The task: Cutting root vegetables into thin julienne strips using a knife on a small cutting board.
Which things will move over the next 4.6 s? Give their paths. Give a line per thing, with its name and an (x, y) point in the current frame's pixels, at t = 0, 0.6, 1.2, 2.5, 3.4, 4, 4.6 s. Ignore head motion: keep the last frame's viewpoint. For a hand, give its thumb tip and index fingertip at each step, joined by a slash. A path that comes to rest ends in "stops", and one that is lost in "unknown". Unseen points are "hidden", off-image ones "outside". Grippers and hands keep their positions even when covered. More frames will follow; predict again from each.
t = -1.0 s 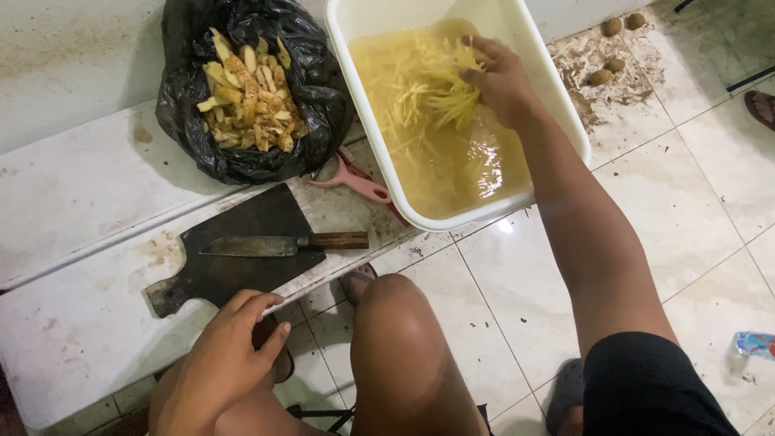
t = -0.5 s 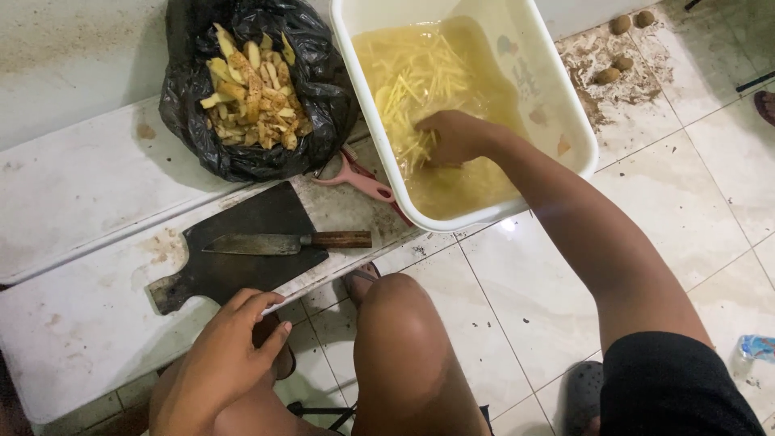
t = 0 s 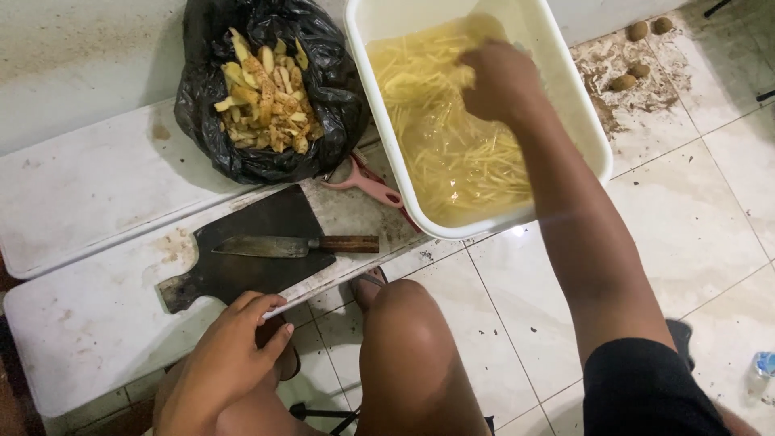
knife with wooden handle: (297, 246) (297, 246) (297, 246) (297, 246) (302, 256) (282, 293) (282, 291)
small pale root vegetable slice: hidden hidden hidden (231, 289) (247, 272) stops
bunch of yellow julienne strips: (446, 91) (421, 91) (441, 101) (457, 138) stops
left hand: (289, 325)/(284, 305) (290, 327)/(285, 307) (280, 333)/(278, 312) (228, 301)/(237, 280) (229, 282)/(235, 282) (238, 285)/(242, 279) (239, 281)/(240, 275)
right hand: (469, 86)/(454, 61) (424, 81)/(414, 84) (468, 90)/(452, 81) (233, 285)/(221, 279) (317, 333)/(326, 312) (290, 367)/(283, 334) (289, 358)/(278, 329)

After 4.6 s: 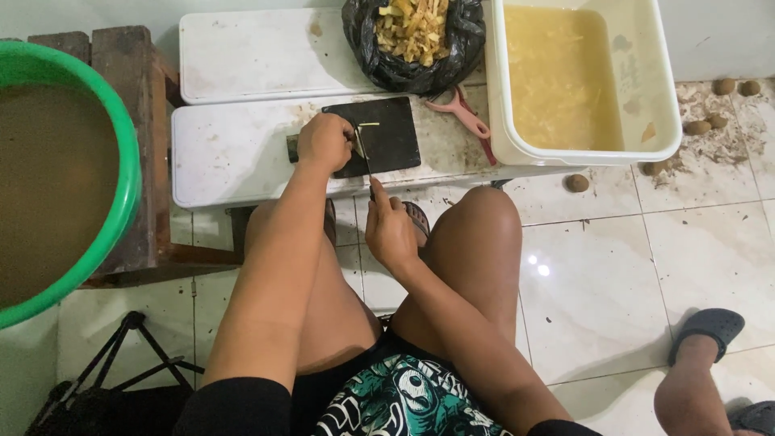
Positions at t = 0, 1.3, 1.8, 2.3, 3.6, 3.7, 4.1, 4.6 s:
knife with wooden handle: (368, 173) (380, 172) (368, 170) (369, 175) (367, 178) (367, 177) (373, 189) (388, 192)
left hand: (349, 144)/(350, 141) (350, 141)/(353, 138) (347, 140)/(349, 137) (348, 143)/(351, 140) (346, 139)/(348, 138) (346, 141)/(347, 139) (347, 142)/(349, 145) (339, 146)/(328, 124)
right hand: (375, 204)/(374, 179) (386, 206)/(384, 182) (376, 206)/(374, 182) (377, 212)/(374, 186) (376, 215)/(373, 191) (374, 213)/(371, 188) (384, 229)/(380, 206) (399, 228)/(401, 205)

